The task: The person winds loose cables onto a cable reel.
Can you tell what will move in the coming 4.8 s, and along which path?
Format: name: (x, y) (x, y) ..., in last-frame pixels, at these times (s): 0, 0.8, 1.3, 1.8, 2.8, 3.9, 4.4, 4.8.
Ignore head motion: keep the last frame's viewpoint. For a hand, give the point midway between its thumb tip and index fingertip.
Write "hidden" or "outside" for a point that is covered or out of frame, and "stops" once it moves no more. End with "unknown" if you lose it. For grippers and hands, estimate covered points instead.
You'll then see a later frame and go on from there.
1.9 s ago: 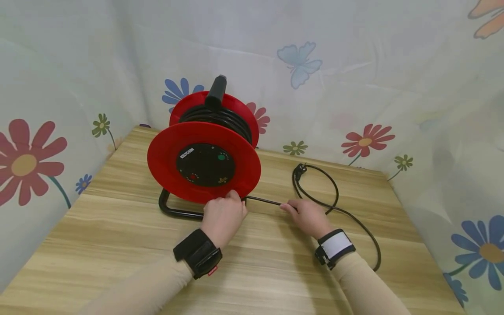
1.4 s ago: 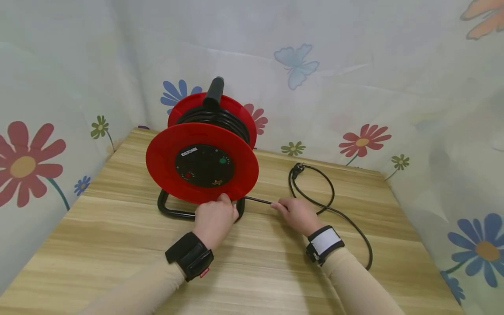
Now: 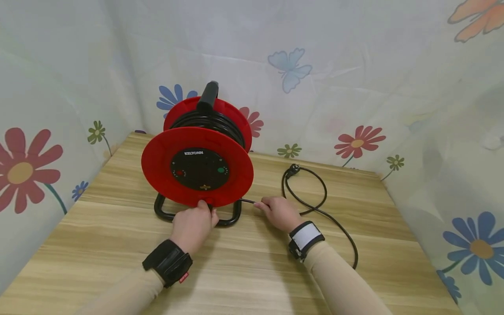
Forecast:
black power cable with plug: (317, 209) (338, 208) (361, 216) (357, 218) (350, 221) (339, 223) (337, 223) (332, 223)
left hand: (213, 210) (213, 210) (213, 211) (209, 214) (200, 217) (180, 208) (173, 205) (168, 199)
right hand: (265, 207) (305, 218) (331, 219) (325, 218) (315, 221) (302, 217) (298, 217) (292, 216)

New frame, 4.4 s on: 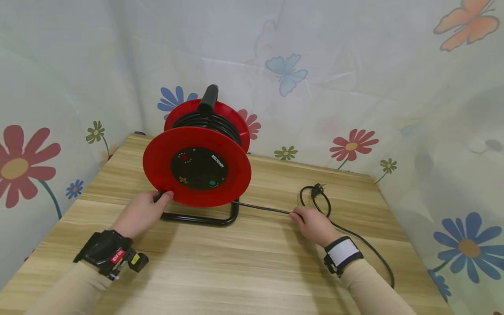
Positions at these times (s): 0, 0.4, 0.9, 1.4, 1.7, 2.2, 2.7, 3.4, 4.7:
black power cable with plug: (331, 221) (326, 221) (326, 221) (339, 225) (342, 227) (335, 228) (327, 227) (323, 227) (316, 223)
left hand: (173, 200) (168, 194) (164, 191) (164, 190) (163, 190) (160, 184) (161, 168) (163, 159) (182, 148)
right hand: (294, 215) (288, 214) (289, 216) (305, 220) (307, 219) (300, 219) (290, 216) (283, 215) (266, 212)

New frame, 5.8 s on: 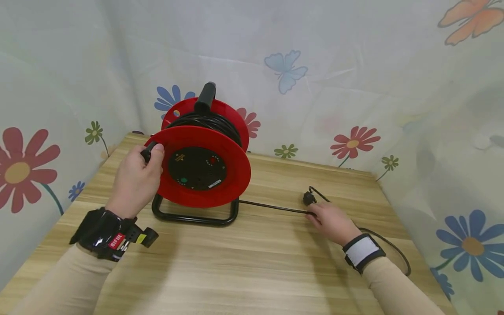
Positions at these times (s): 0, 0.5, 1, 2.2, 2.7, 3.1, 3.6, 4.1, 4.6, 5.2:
black power cable with plug: (343, 220) (346, 184) (346, 189) (340, 191) (340, 192) (339, 194) (339, 194) (336, 195) (337, 195) (332, 205)
left hand: (168, 154) (168, 154) (172, 152) (193, 146) (205, 150) (210, 152) (216, 153) (223, 157) (226, 158) unknown
right hand: (310, 215) (322, 211) (323, 210) (304, 212) (298, 213) (295, 213) (292, 213) (287, 213) (287, 214) (321, 209)

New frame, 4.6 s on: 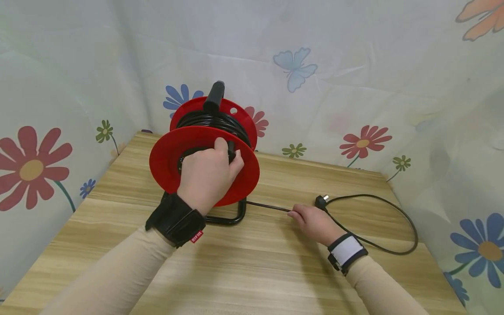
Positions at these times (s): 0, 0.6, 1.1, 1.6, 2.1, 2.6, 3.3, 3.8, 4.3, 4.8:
black power cable with plug: (346, 196) (342, 207) (357, 214) (354, 213) (347, 213) (341, 214) (331, 214) (322, 213) (313, 212) (307, 212)
right hand: (295, 214) (330, 210) (348, 216) (345, 215) (337, 214) (330, 214) (320, 214) (311, 214) (301, 213) (297, 214)

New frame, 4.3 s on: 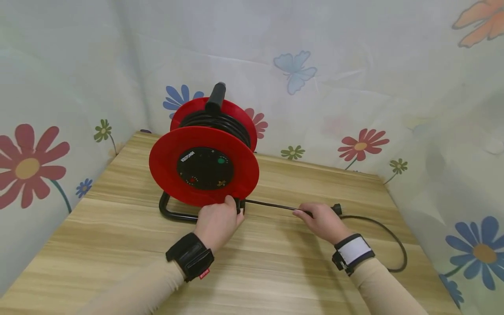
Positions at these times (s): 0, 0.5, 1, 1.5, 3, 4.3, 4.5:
black power cable with plug: (312, 214) (306, 214) (337, 212) (339, 212) (335, 217) (331, 218) (328, 218)
left hand: (239, 210) (235, 212) (231, 213) (229, 213) (201, 213) (171, 191) (168, 187)
right hand: (300, 214) (296, 215) (329, 214) (347, 218) (336, 221) (333, 223) (328, 223)

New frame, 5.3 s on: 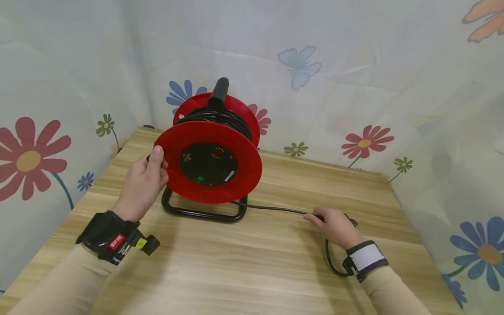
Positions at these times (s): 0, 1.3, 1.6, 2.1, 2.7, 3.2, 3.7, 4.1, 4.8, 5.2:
black power cable with plug: (317, 215) (295, 210) (290, 209) (300, 212) (330, 210) (328, 207) (321, 207) (318, 208) (312, 209) (308, 209)
left hand: (171, 160) (199, 142) (205, 142) (206, 142) (199, 142) (205, 143) (220, 146) (226, 148) (241, 159) (245, 164)
right hand: (312, 219) (286, 210) (281, 209) (295, 213) (339, 216) (337, 211) (328, 210) (324, 211) (316, 212) (311, 211)

